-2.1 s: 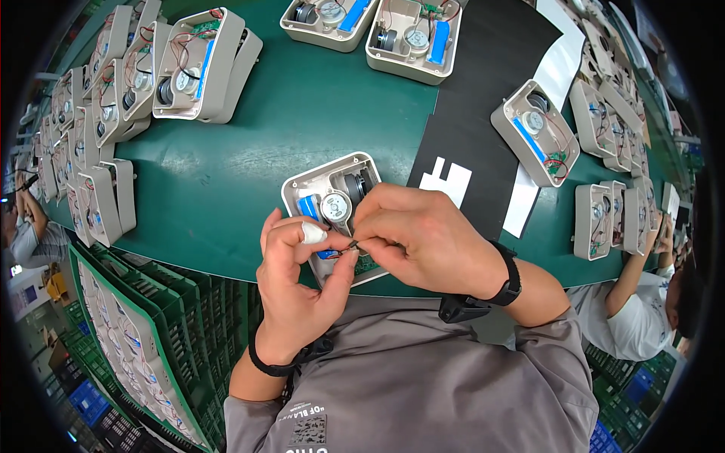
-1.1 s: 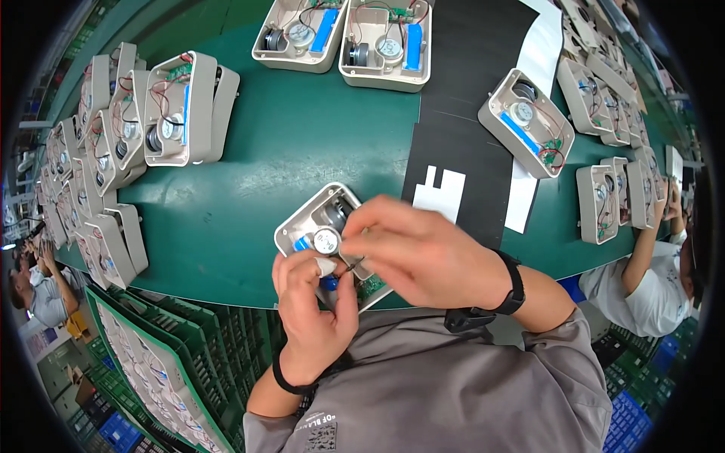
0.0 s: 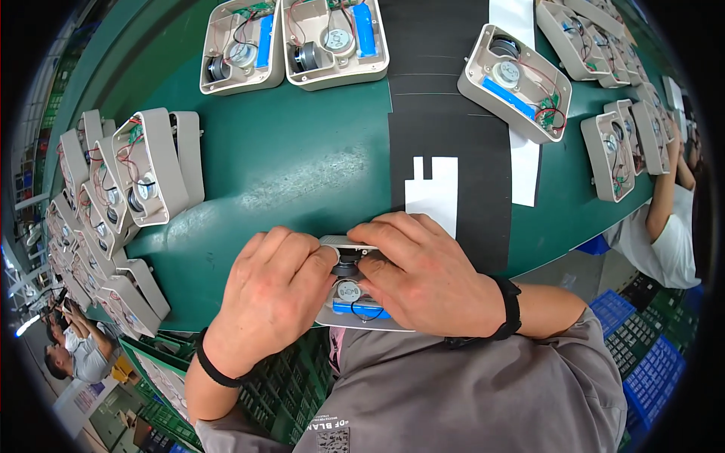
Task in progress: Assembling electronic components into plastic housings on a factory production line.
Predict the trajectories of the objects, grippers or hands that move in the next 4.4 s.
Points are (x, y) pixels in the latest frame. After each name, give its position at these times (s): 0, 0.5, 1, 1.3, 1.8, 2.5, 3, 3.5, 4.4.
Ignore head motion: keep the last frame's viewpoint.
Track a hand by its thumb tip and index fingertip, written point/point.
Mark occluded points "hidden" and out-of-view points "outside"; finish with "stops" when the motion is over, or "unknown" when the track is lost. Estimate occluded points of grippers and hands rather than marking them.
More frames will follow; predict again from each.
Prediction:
beige plastic housing with blue battery and electronics: (360, 285) (358, 292) (359, 291) (356, 291) (355, 294) (323, 290) (640, 82) (632, 115) (636, 120)
beige plastic housing with blue battery and electronics: (129, 306) (129, 306) (129, 306) (129, 306) (129, 306) (129, 306) (129, 306) (129, 306) (117, 294)
left hand: (327, 279)/(327, 255) (318, 288)/(322, 266) (321, 285)/(323, 261) (327, 282)/(315, 258) (327, 266)/(321, 246) (304, 257)/(304, 239) (371, 279)/(366, 251) (318, 264)/(300, 240) (130, 307)/(115, 308)
right hand: (372, 287)/(371, 266) (370, 296)/(363, 272) (369, 295)/(364, 271) (365, 296)/(364, 269) (374, 278)/(363, 263) (356, 315)/(334, 259) (637, 122)/(650, 78) (635, 132)/(652, 111) (441, 194)/(440, 176)

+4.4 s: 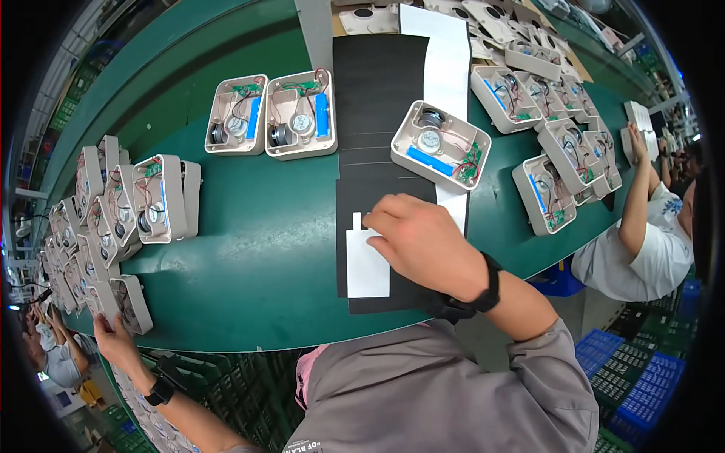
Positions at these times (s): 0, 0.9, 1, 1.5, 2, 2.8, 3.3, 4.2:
beige plastic housing with blue battery and electronics: (104, 304) (283, 284) (282, 284) (268, 290) (268, 281) (308, 272) (309, 279) (315, 280)
left hand: (115, 318)/(100, 315) (282, 321)/(277, 311) (280, 323)/(270, 309) (282, 316)/(245, 296) (267, 287)/(244, 270) (339, 294)/(311, 282) (330, 304)/(308, 286) (327, 302)/(292, 278)
right hand: (377, 242)/(375, 227) (380, 225)/(377, 222) (380, 219)/(378, 217) (374, 222)/(372, 217) (371, 219)/(375, 215) (337, 258)/(339, 256) (334, 296)/(335, 292) (344, 302)/(333, 295)

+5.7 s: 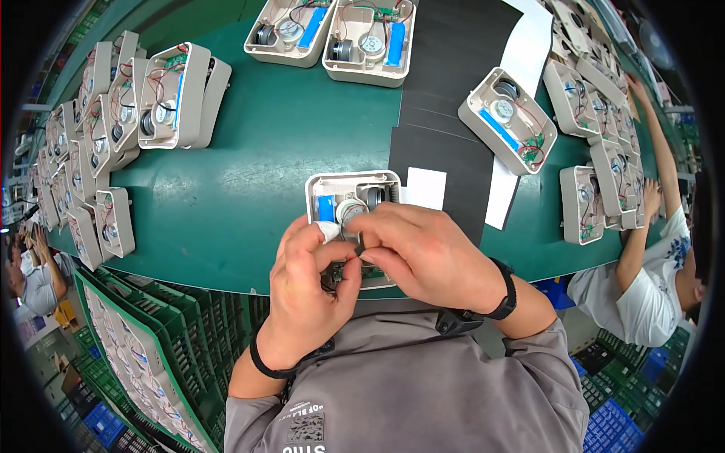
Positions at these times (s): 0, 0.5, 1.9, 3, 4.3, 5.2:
beige plastic housing with blue battery and electronics: (353, 229) (354, 231) (353, 229) (352, 229) (345, 215) (565, 138)
left hand: (350, 263)/(329, 231) (345, 263)/(321, 227) (349, 260)/(331, 228) (350, 264)/(330, 240) (327, 252)/(329, 233) (522, 206)/(542, 194)
right hand: (370, 255)/(367, 244) (372, 255)/(369, 246) (374, 254)/(372, 243) (376, 261)/(373, 254) (359, 254)/(362, 243) (581, 153)/(570, 149)

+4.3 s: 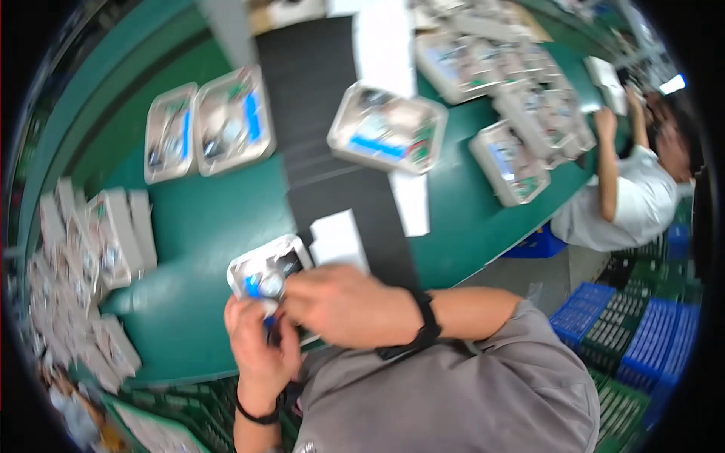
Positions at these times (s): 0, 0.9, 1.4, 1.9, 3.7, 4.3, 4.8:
beige plastic housing with blue battery and electronics: (274, 285) (414, 137) (472, 55) (493, 54) (522, 59) (552, 57) (561, 59)
beige plastic housing with blue battery and electronics: (488, 23) (488, 23) (478, 29) (563, 59) (608, 65) stops
beige plastic housing with blue battery and electronics: (455, 66) (455, 66) hidden hidden (512, 76) (542, 71) (542, 63)
left hand: (281, 317)/(270, 304) (406, 225)/(397, 218) (474, 101)/(472, 76) (484, 89)/(464, 46) (500, 39)/(502, 77) (527, 35)/(525, 78) (535, 35)/(492, 32)
right hand: (303, 311)/(300, 301) (460, 129)/(454, 128) (484, 34)/(490, 13) (563, 56)/(581, 67) (557, 116)/(560, 88) (602, 119)/(594, 115) (579, 145)/(580, 143)

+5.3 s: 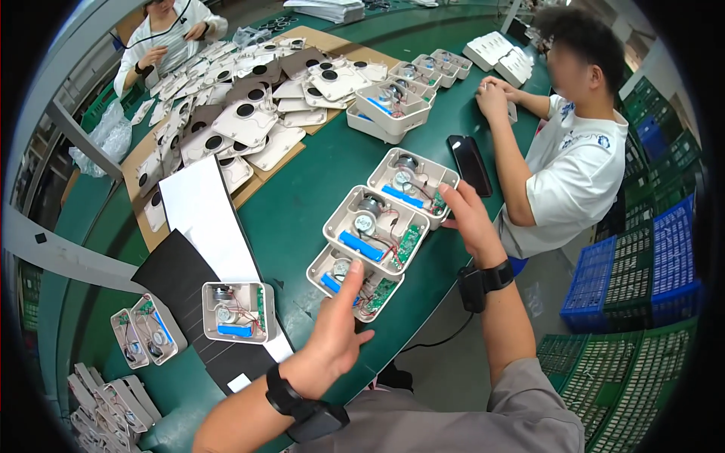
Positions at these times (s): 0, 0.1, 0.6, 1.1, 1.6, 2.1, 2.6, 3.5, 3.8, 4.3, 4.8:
beige plastic housing with blue battery and electronics: (376, 230) (365, 225) (288, 168) (295, 148) stops
beige plastic housing with blue battery and electronics: (126, 406) (126, 406) (126, 406) (126, 406) (126, 406) (113, 401) (226, 423) (223, 424) (226, 412) (235, 421) (217, 429)
beige plastic housing with blue battery and electronics: (355, 282) (345, 276) (275, 217) (275, 208) (275, 199) stops
beige plastic housing with blue battery and electronics: (413, 185) (406, 180) (341, 138) hidden hidden hidden hidden hidden hidden hidden hidden
left hand: (353, 260)/(358, 270) (349, 243)/(355, 257) (274, 178)/(280, 199) (274, 179)/(277, 207) (162, 403)/(140, 411) (136, 414)/(126, 414) (240, 446)/(232, 443) (246, 426)/(232, 428) (247, 409)/(230, 410) (263, 434)/(255, 432) (246, 433)/(234, 434)
right hand: (443, 185)/(438, 178) (431, 179)/(426, 173) (368, 133)/(372, 140) (413, 140)/(414, 132) (368, 286)/(356, 274) (251, 367)/(248, 361) (252, 364)/(250, 364) (250, 329)/(253, 329) (253, 318)/(259, 317) (233, 362)/(237, 363) (236, 424)/(228, 428)

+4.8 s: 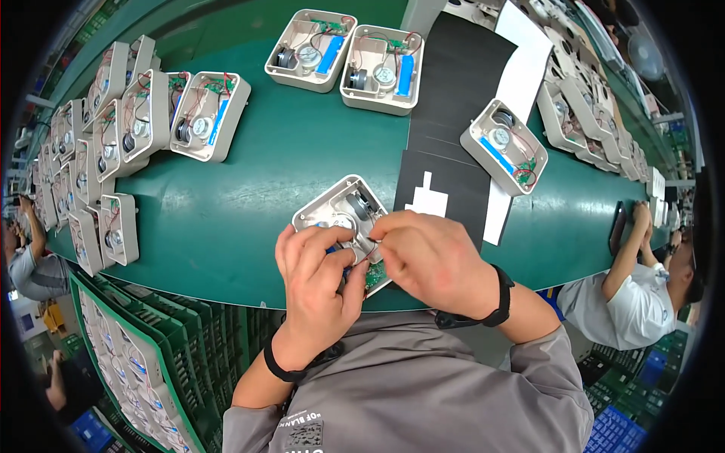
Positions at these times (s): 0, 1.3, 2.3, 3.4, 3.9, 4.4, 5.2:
left hand: (359, 264)/(353, 256) (360, 263)/(356, 256) (351, 259)/(348, 248) (357, 263)/(350, 255) (353, 260)/(347, 252) (344, 257)/(341, 250) (347, 258)/(345, 251)
right hand: (389, 247)/(391, 245) (381, 262)/(380, 250) (378, 257)/(371, 246) (377, 259)/(381, 252) (378, 255)/(374, 249) (371, 253)/(374, 249) (378, 252)/(374, 247)

